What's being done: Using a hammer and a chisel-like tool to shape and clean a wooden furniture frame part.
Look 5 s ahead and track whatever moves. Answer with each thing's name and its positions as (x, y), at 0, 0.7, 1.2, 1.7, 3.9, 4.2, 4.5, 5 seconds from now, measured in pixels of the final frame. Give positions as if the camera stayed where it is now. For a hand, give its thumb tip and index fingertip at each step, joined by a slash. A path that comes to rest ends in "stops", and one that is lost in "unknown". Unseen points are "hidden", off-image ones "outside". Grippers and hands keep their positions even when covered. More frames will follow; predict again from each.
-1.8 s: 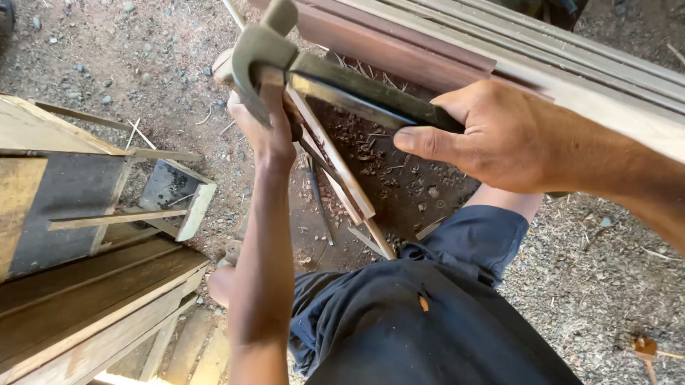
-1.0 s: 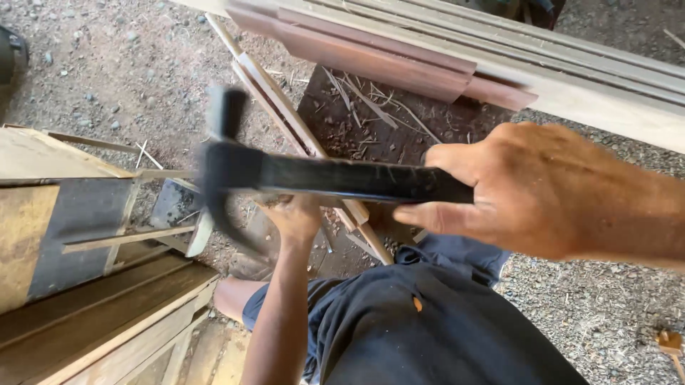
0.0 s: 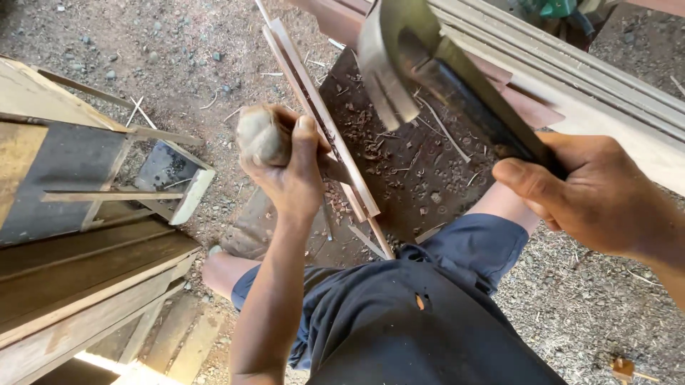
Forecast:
claw hammer with black handle: (460, 86) (462, 92) (436, 103) (369, 160) (304, 137) (387, 163) (404, 199) (524, 156)
wide chisel with wooden handle: (294, 148) (307, 139) (329, 151) hidden (294, 180) (318, 185) (319, 195) (321, 219)
left hand: (306, 117)/(294, 116) (320, 117)/(309, 121) (354, 138)/(344, 131) (351, 167)/(330, 140) (323, 164)/(305, 145) (344, 159)/(337, 153) (347, 159)/(343, 154) (374, 191)/(368, 189)
right hand: (506, 177)/(513, 186) (505, 182)/(518, 198) (494, 194)/(503, 203) (477, 238)/(487, 240) (467, 257)/(470, 228) (470, 238)/(505, 233) (470, 238)/(507, 216) (524, 202)/(529, 216)

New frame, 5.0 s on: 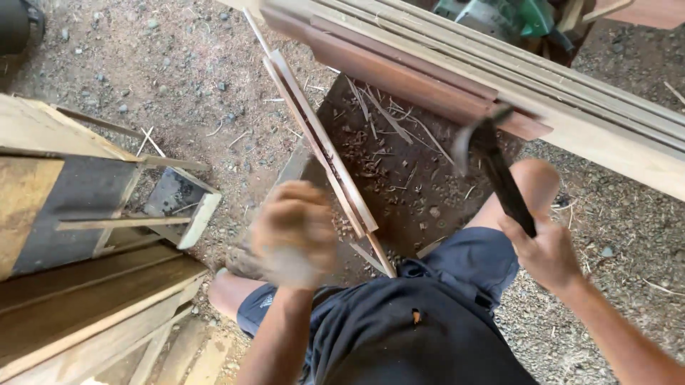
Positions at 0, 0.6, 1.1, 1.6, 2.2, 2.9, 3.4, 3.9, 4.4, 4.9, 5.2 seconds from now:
claw hammer with black handle: (501, 176) (543, 195) (549, 197) (571, 226) (543, 321) (490, 297) (491, 288) (489, 296) (487, 295) (486, 330) (477, 331)
wide chisel with wooden handle: (291, 241) (396, 188) (391, 181) stops
narrow chisel with frayed handle: (317, 244) (317, 244) (311, 196) (340, 263) (373, 259) (368, 254) (361, 249) (353, 241) (346, 239) (344, 247) (358, 257)
left hand: (346, 213)/(340, 211) (433, 236)/(435, 226) (330, 197)/(314, 197) (400, 262)/(370, 272) (418, 266)/(390, 275) (407, 248)/(382, 261) (403, 238)/(378, 253) (397, 233)/(375, 247) (391, 227)/(371, 244) (389, 230)/(366, 244) (403, 255)/(378, 262)
right hand: (501, 222)/(509, 236) (524, 220)/(522, 243) (531, 218)/(529, 241) (524, 234)/(527, 239) (525, 328)/(508, 318) (455, 303)/(482, 304) (453, 299)/(484, 301) (446, 287)/(476, 295) (445, 288)/(473, 293) (460, 302)/(480, 306) (449, 298)/(469, 303)

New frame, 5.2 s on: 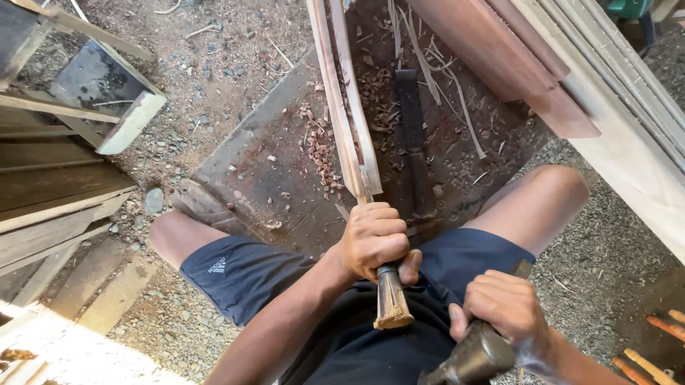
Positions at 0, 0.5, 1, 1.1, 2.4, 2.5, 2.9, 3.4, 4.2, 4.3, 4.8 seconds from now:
claw hammer with black handle: (482, 348) (465, 313) (486, 314) (469, 290) (467, 269) (509, 313) (493, 291) (527, 260) (486, 258) (485, 260) (516, 304)
narrow chisel with frayed handle: (382, 257) (390, 251) (388, 239) (387, 240) (393, 220) (390, 210) (368, 199) (346, 165) (371, 299) (387, 297) (390, 298)
left hand: (415, 248)/(386, 252) (425, 246)/(390, 249) (418, 226)/(390, 237) (417, 226)/(391, 236) (416, 214)/(402, 214) (415, 218)/(400, 211) (392, 169)/(377, 174) (381, 168)/(338, 143) (407, 308)/(397, 308) (425, 317)/(415, 313) (422, 298)/(400, 304)
right hand: (452, 303)/(479, 317) (455, 301)/(481, 308) (466, 292)/(489, 306) (467, 286)/(486, 298) (466, 273)/(479, 269) (465, 279)/(485, 283) (473, 267)/(490, 277) (495, 263)/(496, 281) (468, 258)/(474, 266) (467, 258)/(472, 267) (486, 308)/(494, 298)

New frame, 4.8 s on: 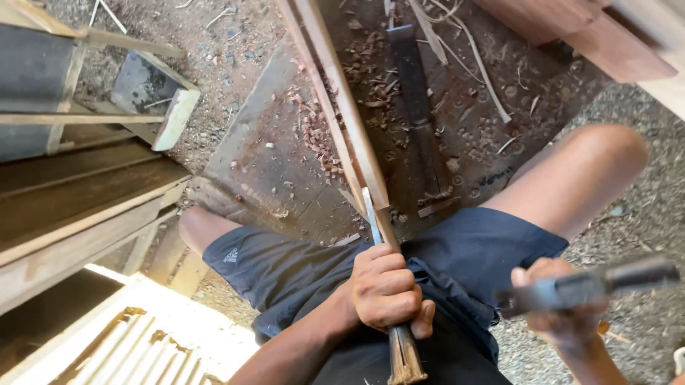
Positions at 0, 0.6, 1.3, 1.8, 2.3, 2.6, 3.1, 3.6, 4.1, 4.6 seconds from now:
claw hammer with black handle: (567, 294) (526, 339) (514, 340) (501, 320) (499, 320) (507, 344) (501, 310) (513, 308) (510, 266) (510, 269)
narrow chisel with frayed handle: (390, 294) (391, 283) (390, 272) (387, 262) (383, 259) (382, 257) (378, 234) (332, 229) (341, 181) (380, 281)
left hand: (427, 295)/(401, 302) (428, 276)/(407, 285) (424, 260)/(402, 271) (420, 246)/(393, 261) (416, 248)/(392, 260) (415, 245)/(390, 257) (410, 224)/(386, 239) (354, 194)/(349, 210) (350, 176)/(347, 167) (405, 252)/(369, 267)
right hand: (526, 298)/(539, 285) (468, 338)/(505, 343) (478, 307)/(510, 322) (472, 304)/(504, 312) (474, 308)/(502, 316) (466, 305)/(503, 313) (472, 287)/(501, 291) (491, 291)/(512, 297) (491, 280)/(515, 267) (491, 272)/(517, 270)

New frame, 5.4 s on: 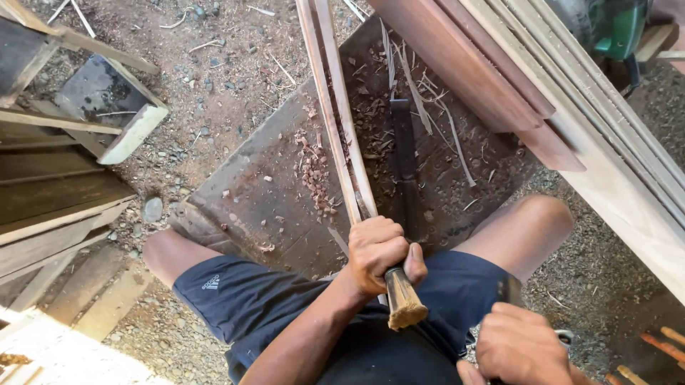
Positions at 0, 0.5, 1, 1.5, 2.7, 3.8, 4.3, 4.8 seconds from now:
claw hammer with black handle: (503, 348) (473, 341) (472, 311) (458, 287) (454, 326) (462, 334) (483, 328) (489, 339)
narrow chisel with frayed handle: (387, 265) (386, 266) (384, 246) (378, 240) (381, 242) (387, 260) (388, 255) (388, 236)
left hand: (418, 247)/(394, 263) (413, 248)/(387, 262) (410, 233)/(386, 250) (407, 232)/(383, 244) (404, 216)/(381, 230) (416, 248)/(395, 259) (415, 242)/(391, 253) (413, 236)/(390, 246)
right hand: (461, 342)/(496, 360) (451, 299)/(480, 312) (465, 296)/(484, 305) (450, 288)/(474, 296) (450, 326)/(458, 318) (455, 309)/(470, 314) (445, 329)/(473, 328) (451, 309)/(471, 313)

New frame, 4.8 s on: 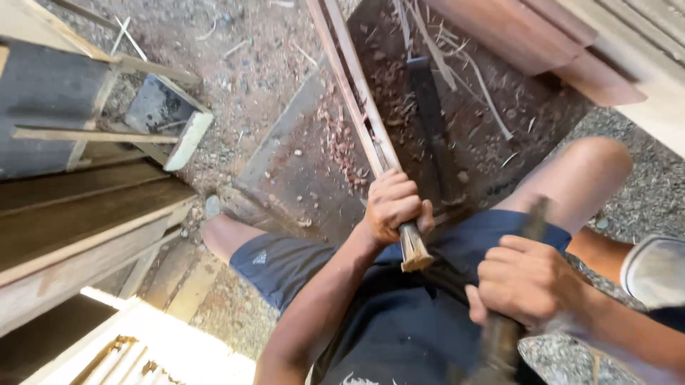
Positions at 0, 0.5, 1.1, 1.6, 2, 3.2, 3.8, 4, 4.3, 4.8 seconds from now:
claw hammer with black handle: (512, 305) (493, 241) (491, 297) (519, 309) (507, 282) (529, 246) (537, 214) (538, 195) (509, 179) outside
wide chisel with wooden handle: (433, 130) (433, 130) (433, 130) (433, 130) (433, 130) (423, 142) (309, 84) (314, 88) (321, 88) (320, 96)
narrow chisel with frayed handle: (402, 212) (388, 197) (404, 259) (404, 255) (286, 183) (329, 171) (329, 171) (329, 171) (329, 171) hidden
left hand: (425, 208)/(402, 219) (401, 159)/(389, 173) (434, 245)/(410, 255) (433, 238)/(411, 252) (302, 163)/(301, 169) (461, 184)/(464, 164) (312, 25)/(303, 34) (302, 33)/(298, 49) (313, 32)/(309, 47) (325, 58)/(321, 74)
right hand: (469, 277)/(489, 279) (483, 236)/(496, 237) (480, 305)/(484, 285) (473, 281)/(501, 294) (483, 263)/(508, 273) (507, 245)/(527, 240) (512, 226)/(511, 237) (517, 210)/(515, 220) (497, 197)/(499, 191) (528, 29)/(474, 14)

